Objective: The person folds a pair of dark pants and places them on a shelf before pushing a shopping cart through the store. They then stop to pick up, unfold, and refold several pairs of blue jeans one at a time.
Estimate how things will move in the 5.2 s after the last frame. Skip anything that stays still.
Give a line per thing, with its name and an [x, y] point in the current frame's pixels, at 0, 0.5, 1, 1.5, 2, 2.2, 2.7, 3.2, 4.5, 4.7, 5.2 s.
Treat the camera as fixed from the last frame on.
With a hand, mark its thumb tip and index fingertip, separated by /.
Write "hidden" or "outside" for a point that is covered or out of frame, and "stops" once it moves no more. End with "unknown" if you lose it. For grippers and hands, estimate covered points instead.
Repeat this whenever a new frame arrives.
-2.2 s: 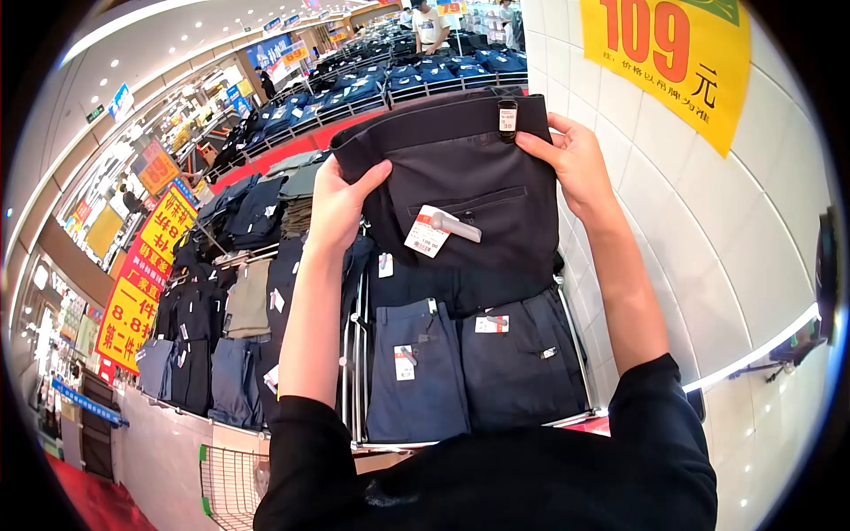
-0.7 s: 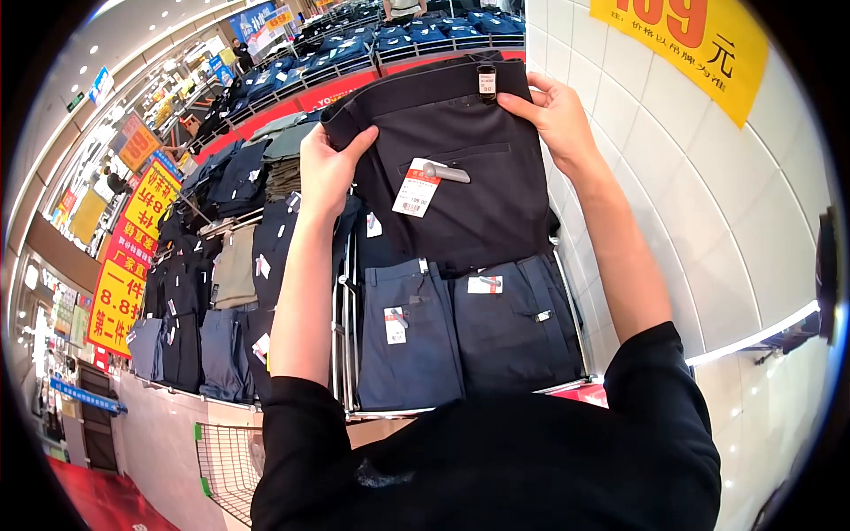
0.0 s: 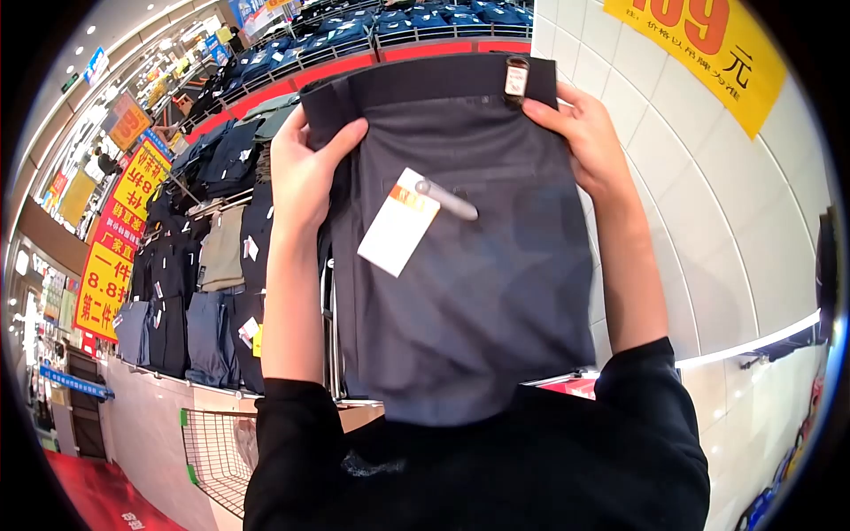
dark gray folded pants: [454, 232] [442, 168] [447, 199] [449, 182] [448, 177] [447, 170] [469, 246] [490, 330] [499, 317] stops
right hand: [525, 111]/[518, 87] [543, 106]/[535, 78] [535, 94]/[524, 81] [540, 105]/[530, 90] [536, 106]/[526, 88] [535, 110]/[528, 94] [555, 147]/[515, 151] [536, 306]/[516, 309] [522, 288]/[531, 276] [532, 279]/[545, 265] [488, 321]/[495, 291]

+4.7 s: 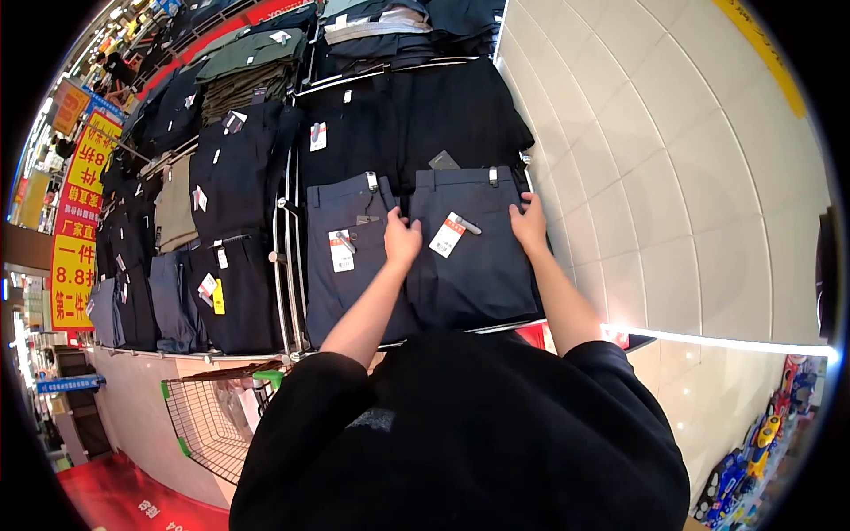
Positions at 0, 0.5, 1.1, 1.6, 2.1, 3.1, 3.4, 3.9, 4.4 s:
left hand: [414, 224]/[398, 207] [465, 326]/[466, 278] [467, 332]/[457, 333] [439, 316]/[437, 322] [350, 374]/[346, 366] [250, 377]/[230, 363] [237, 377]/[219, 365] [239, 369]/[215, 363] [333, 247]/[322, 223]
right hand: [507, 210]/[522, 195] [457, 256]/[465, 222] [460, 255]/[465, 224] [463, 260]/[475, 221] [516, 319]/[491, 267] [386, 283]/[388, 246] [408, 259]/[401, 226] [402, 251]/[400, 222] [350, 226]/[341, 200]

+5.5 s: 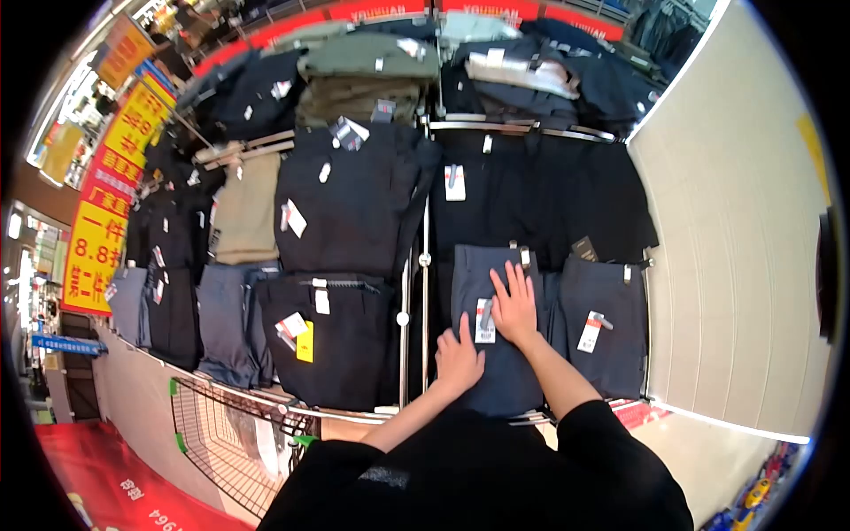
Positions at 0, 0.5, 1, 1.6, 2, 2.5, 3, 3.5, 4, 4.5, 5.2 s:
black smartphone with strap: hidden hidden hidden hidden hidden hidden hidden hidden [372, 496] [422, 450] [378, 498]
left hand: [481, 353]/[461, 313] [482, 394]/[466, 380] [495, 383]/[480, 373] [480, 413]/[451, 384] [433, 414]/[423, 392] [407, 447]/[398, 429] [417, 452]/[413, 435] [410, 458]/[408, 442] [354, 528]/[361, 504] [422, 493]/[425, 423] [385, 523]/[386, 477]
right hand: [497, 299]/[496, 270] [521, 385]/[536, 363] [515, 434]/[509, 426] [504, 430]/[497, 422] [481, 422]/[482, 410] [468, 417]/[471, 408] [475, 415]/[478, 409] stops

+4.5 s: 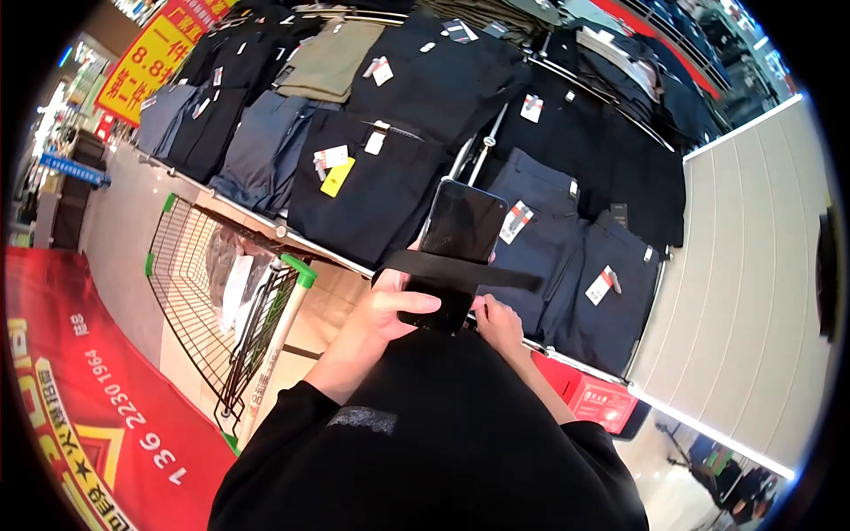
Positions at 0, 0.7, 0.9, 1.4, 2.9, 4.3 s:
wire shopping cart with green corners: [228, 299] [228, 299] [228, 299] [228, 299] [228, 299] [213, 335]
black smartphone with strap: [453, 256] [341, 353] [345, 366] [352, 392] hidden hidden
left hand: [432, 308]/[464, 234] [337, 387]/[360, 334] [354, 397]/[359, 368] [363, 410]/[364, 386] [337, 375]/[336, 352] [239, 412]/[233, 408]
right hand: [482, 305]/[485, 306] [481, 304]/[483, 305] [480, 303]/[482, 304] [480, 302]/[482, 304] [468, 313]/[475, 314] [278, 373]/[270, 359]

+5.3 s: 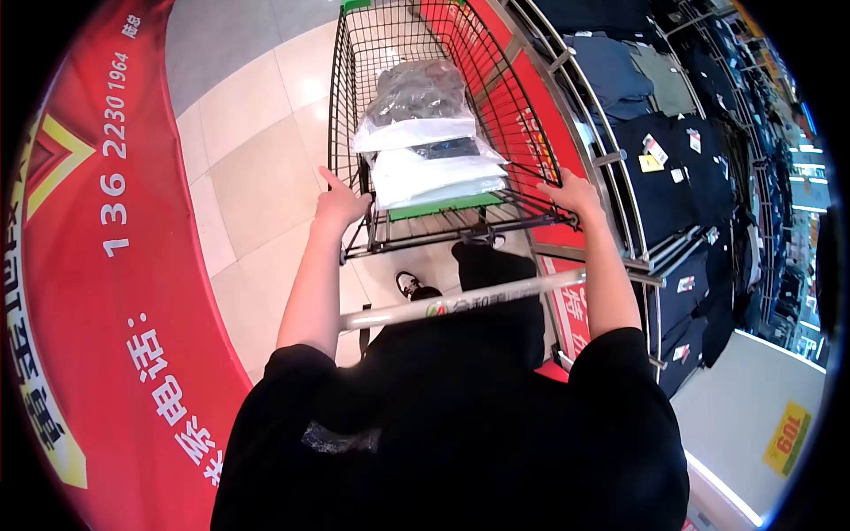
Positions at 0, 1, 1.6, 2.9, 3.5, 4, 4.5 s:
wire shopping cart with green corners: [432, 139] [424, 124] [408, 105] [338, 5] outside outside outside
left hand: [366, 196]/[328, 175] [324, 139]/[315, 125] [311, 112]/[302, 100] [261, 11]/[257, 5] outside outside outside
right hand: [540, 185]/[563, 170] [534, 112]/[535, 101] [500, 73]/[509, 65] outside outside outside outside

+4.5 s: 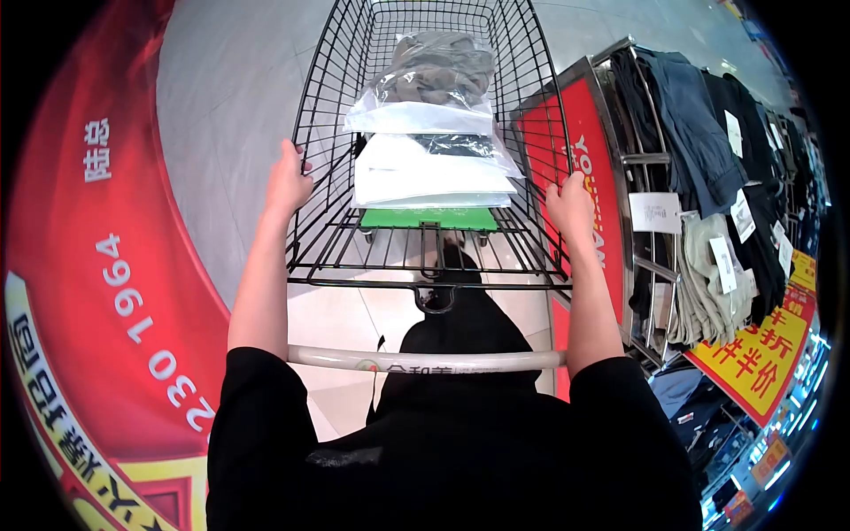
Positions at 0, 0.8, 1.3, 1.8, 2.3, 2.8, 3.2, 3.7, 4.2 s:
wire shopping cart with green corners: [432, 153] [379, 29] outside outside outside outside hidden hidden hidden
left hand: [303, 174]/[296, 154] [266, 63]/[268, 48] [279, 5]/outside outside outside outside unknown
right hand: [555, 185]/[571, 186] [501, 45]/[518, 48] [494, 6]/[509, 11] outside outside outside outside unknown

